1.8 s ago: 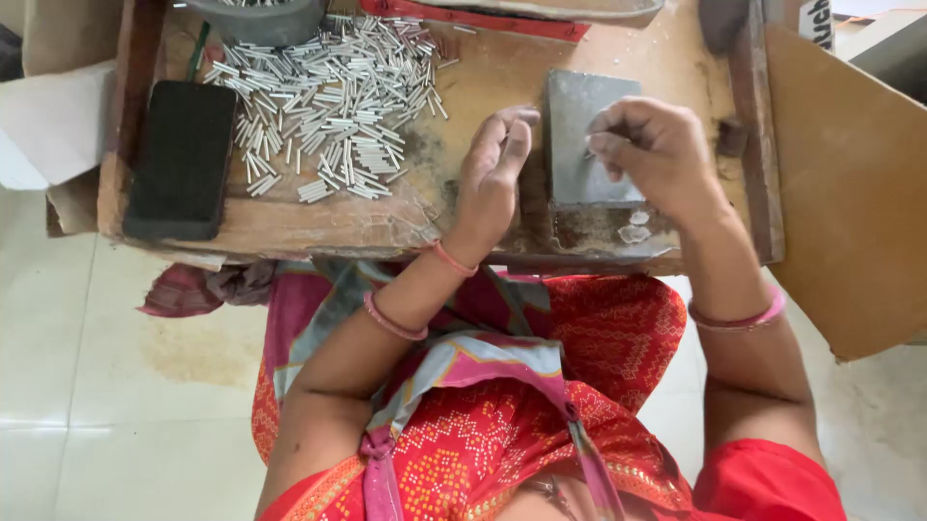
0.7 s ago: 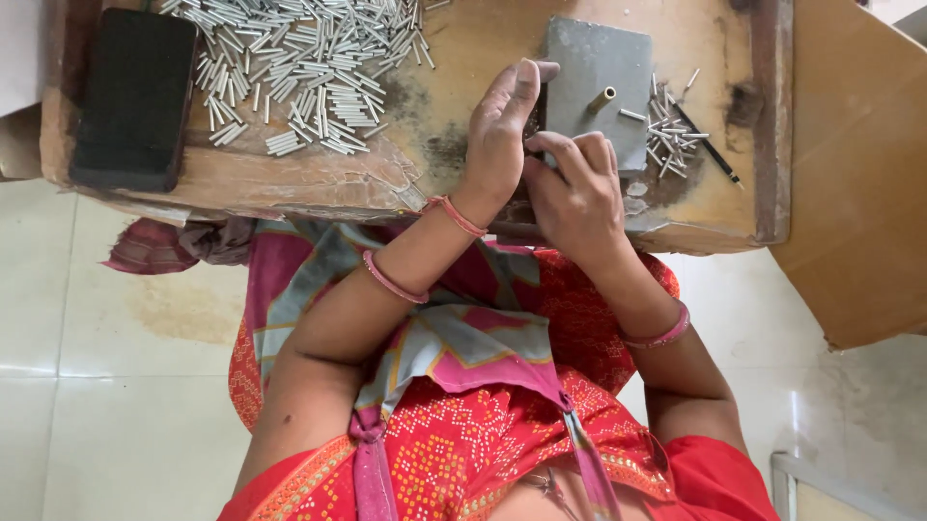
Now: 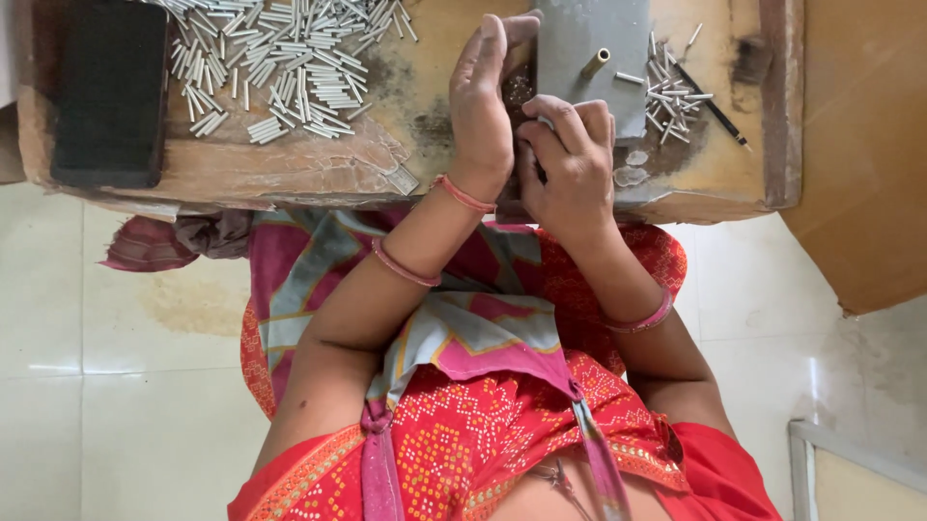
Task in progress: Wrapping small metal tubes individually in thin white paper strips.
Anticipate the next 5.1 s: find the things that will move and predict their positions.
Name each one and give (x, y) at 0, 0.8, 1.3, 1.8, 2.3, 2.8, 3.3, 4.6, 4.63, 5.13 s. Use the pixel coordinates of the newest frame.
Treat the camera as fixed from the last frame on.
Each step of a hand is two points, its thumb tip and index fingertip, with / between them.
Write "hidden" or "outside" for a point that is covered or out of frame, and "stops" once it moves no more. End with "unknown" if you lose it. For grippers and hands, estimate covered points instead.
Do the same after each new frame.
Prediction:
thin white paper strip: hidden hidden hidden hidden hidden hidden (561, 170) (559, 219) (559, 214) (577, 192)
left hand: (484, 27)/(531, 23) (587, 173)/(515, 60) (541, 89)/(534, 48) (507, 153)/(503, 124) (487, 147)/(505, 106) (508, 154)/(511, 130) (517, 155)/(515, 115) (544, 216)/(548, 208) (543, 218)/(548, 208) (492, 187)/(499, 176)
right hand: (525, 150)/(521, 133) (624, 189)/(628, 184) (600, 153)/(601, 140) (534, 153)/(532, 142) (539, 153)/(534, 138) (531, 146)/(534, 136) (565, 173)/(576, 168) (539, 243)/(554, 223) (543, 240)/(560, 221) (558, 194)/(566, 189)

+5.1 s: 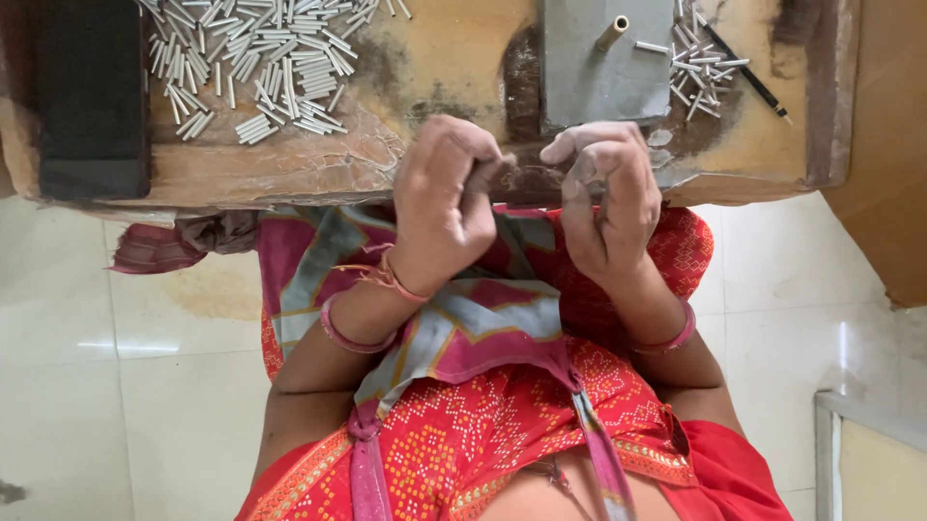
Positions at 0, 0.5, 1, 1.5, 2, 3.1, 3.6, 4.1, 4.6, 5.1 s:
thin white paper strip: (582, 171) (509, 168) (548, 163) (545, 157) (551, 154) (556, 164) (559, 168) (566, 148) (580, 178) (595, 194)
left hand: (486, 165)/(491, 156) (512, 181)/(504, 171) (343, 71)/(349, 44) (369, 77)/(364, 56) outside (452, 291)/(443, 273) (427, 54)/(433, 40) (546, 161)/(555, 148) (561, 209)/(575, 181) (554, 210)/(573, 201)
right hand: (561, 173)/(569, 168) (520, 188)/(522, 163) (551, 165)/(553, 159) (547, 163)/(555, 157) (550, 160)/(558, 154) (558, 169)/(567, 165) (558, 168)/(568, 165) (571, 159)/(571, 152) (595, 187)/(590, 176) (600, 208)/(601, 199)

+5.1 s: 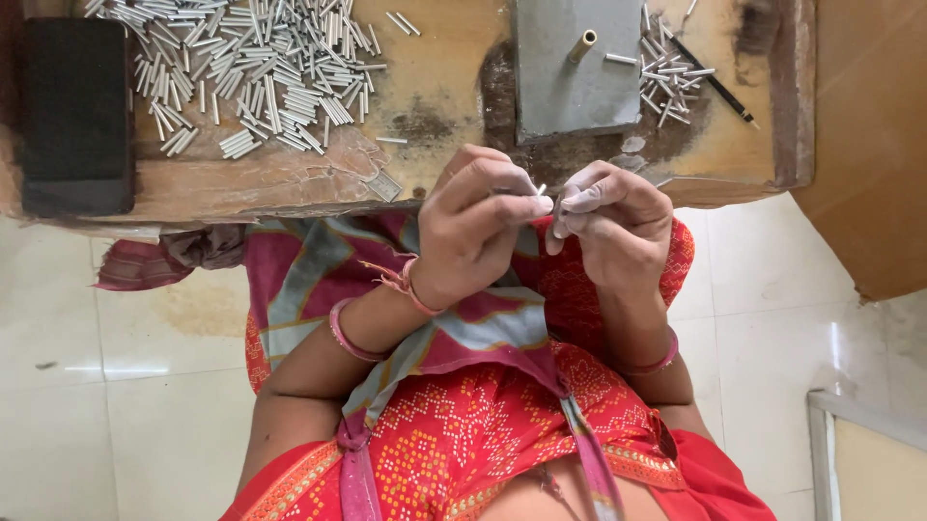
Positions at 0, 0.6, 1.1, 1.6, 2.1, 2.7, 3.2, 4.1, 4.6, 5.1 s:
small silver metal tube: (540, 191) (547, 215) (547, 220) (542, 218) (554, 225) (565, 225) (568, 209) hidden hidden hidden
thin white paper strip: (566, 200) (558, 214) (557, 218) (550, 216) (560, 224) (569, 225) (571, 207) hidden hidden hidden
left hand: (527, 216)/(542, 207) (541, 222)/(529, 216) (540, 226)/(526, 220) (538, 224)/(524, 218) (542, 229)/(533, 223) (555, 224)/(542, 223) (568, 208)/(545, 216) (498, 45)/(485, 55) (447, 18)/(475, 14) (481, 99)/(481, 70)
right hand: (572, 213)/(571, 205) (567, 219)/(568, 214) (572, 221)/(570, 214) (558, 221)/(560, 214) (564, 222)/(570, 209) (566, 219)/(584, 220) (572, 209)/(579, 207) (651, 67)/(649, 58) (511, 99)/(505, 86) (510, 94)/(509, 81)

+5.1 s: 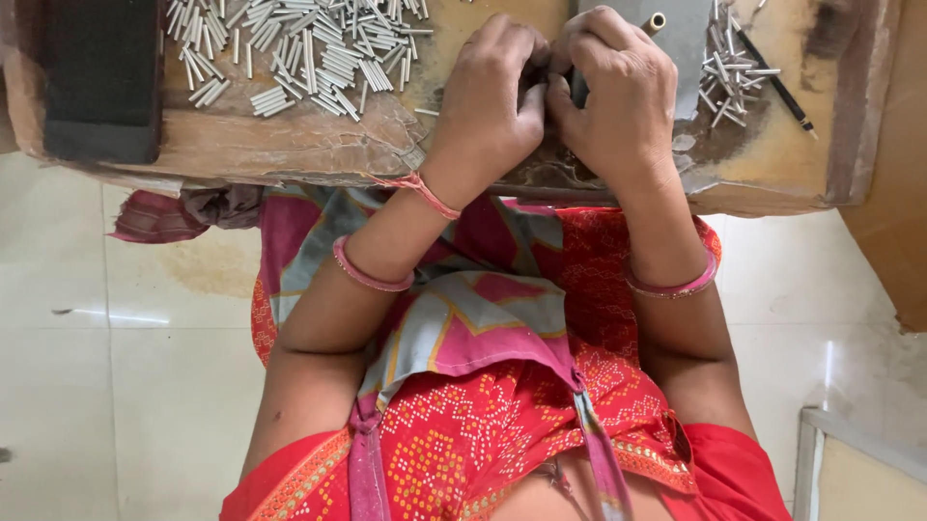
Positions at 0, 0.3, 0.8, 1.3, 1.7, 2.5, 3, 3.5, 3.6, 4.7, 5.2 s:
small silver metal tube: (476, 5) (476, 5) (476, 5) (476, 5) (539, 71) (655, 194) (662, 216) (669, 239) (672, 244) (665, 246) (670, 258)
thin white paper strip: hidden (576, 55) (612, 162) (597, 181) (610, 171) (636, 178) (633, 204) (649, 224) (649, 229) (633, 231) (635, 242)
left hand: (534, 87)/(539, 56) (532, 84)/(535, 72) (601, 172)/(602, 163) (590, 189)/(582, 187) (438, 14)/outside (613, 190)/(618, 173) (619, 244)/(631, 212) (617, 232)/(609, 222) (616, 236)/(607, 226) (610, 237)/(603, 227) (621, 238)/(605, 239)
right hand: (564, 85)/(566, 71) (582, 66)/(585, 59) (618, 170)/(608, 166) (596, 189)/(614, 183) (614, 171)/(621, 167) (642, 185)/(632, 181) (648, 223)/(641, 204) (660, 235)/(660, 233) (658, 234)/(660, 231) (641, 240)/(663, 218) (632, 238)/(650, 239)

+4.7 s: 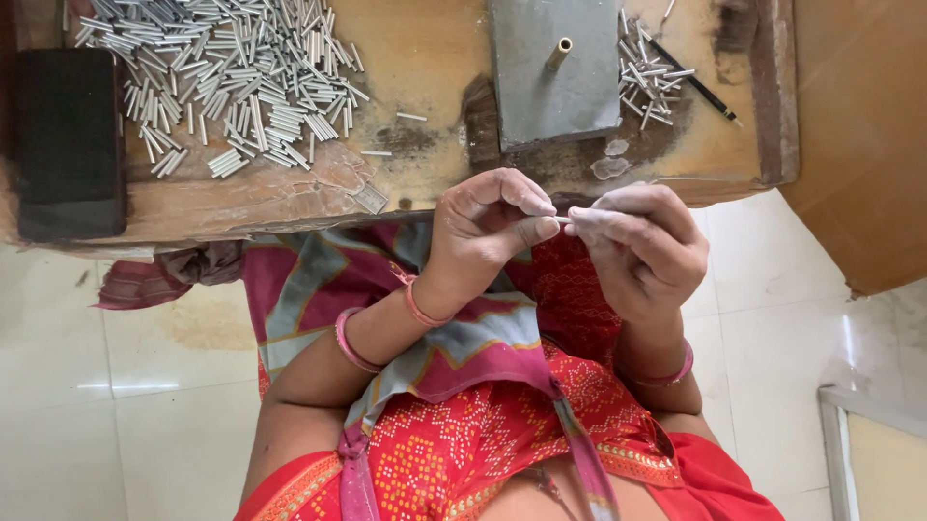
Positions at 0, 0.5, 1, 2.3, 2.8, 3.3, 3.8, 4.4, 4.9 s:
small silver metal tube: (562, 220) (566, 230) (569, 229) (600, 106) hidden hidden hidden hidden hidden
small silver metal tube: (411, 117) (411, 117) (411, 117) (411, 117) (411, 117) (411, 117) (411, 117) (411, 117) (427, 135)
thin white paper strip: (571, 219) (574, 229) (579, 229) (614, 103) hidden hidden hidden hidden hidden
thin white paper strip: hidden hidden hidden hidden hidden hidden (511, 107) (519, 167) (533, 174)
left hand: (554, 229)/(544, 219) (562, 227)/(549, 230) (568, 232)/(550, 229) (479, 83)/(473, 73) (484, 44)/(488, 47) (458, 116)/(463, 91) (478, 125)/(475, 88) (513, 174)/(505, 175) (421, 129)/(421, 111)
right hand: (579, 225)/(589, 201) (570, 225)/(583, 223) (579, 226)/(597, 227) (621, 107)/(627, 109) (513, 109)/(516, 101) (491, 116)/(491, 103) (523, 98)/(521, 91) (521, 180)/(538, 149) (533, 180)/(540, 174)

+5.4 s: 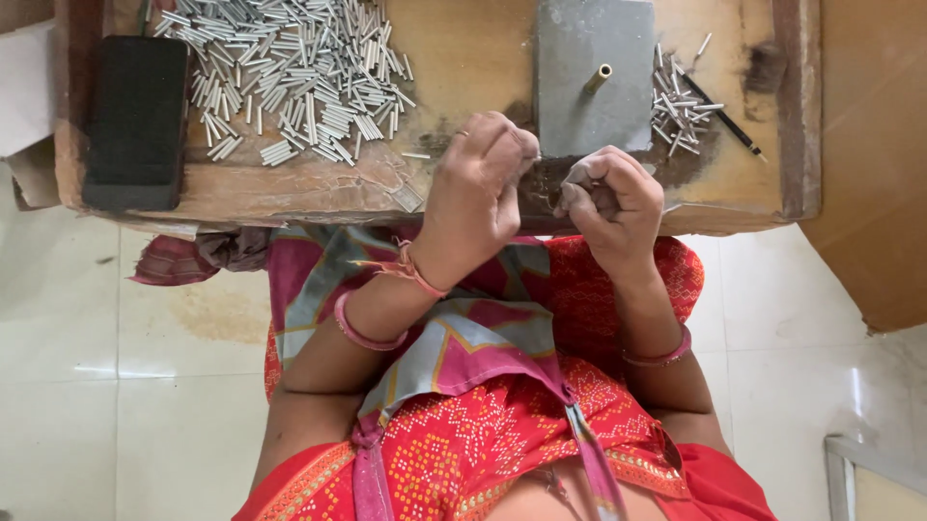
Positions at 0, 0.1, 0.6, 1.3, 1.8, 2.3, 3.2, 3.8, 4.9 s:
thin white paper strip: (574, 177) (571, 175) (588, 197) (605, 227) (592, 217) (598, 221) (609, 233) (613, 227) hidden
left hand: (514, 171)/(527, 156) (534, 186)/(560, 171) (574, 235)/(580, 199) (582, 235)/(573, 225) (579, 225)/(565, 218) (585, 228)/(577, 221) (587, 231)/(578, 236) (602, 231)/(581, 229) (501, 58)/(541, 62)
right hand: (570, 187)/(579, 186) (572, 188)/(578, 183) (607, 209)/(605, 204) (619, 234)/(619, 228) (599, 223)/(605, 218) (606, 220)/(612, 210) (609, 230)/(628, 225) (609, 225)/(623, 227) (552, 140)/(552, 130)

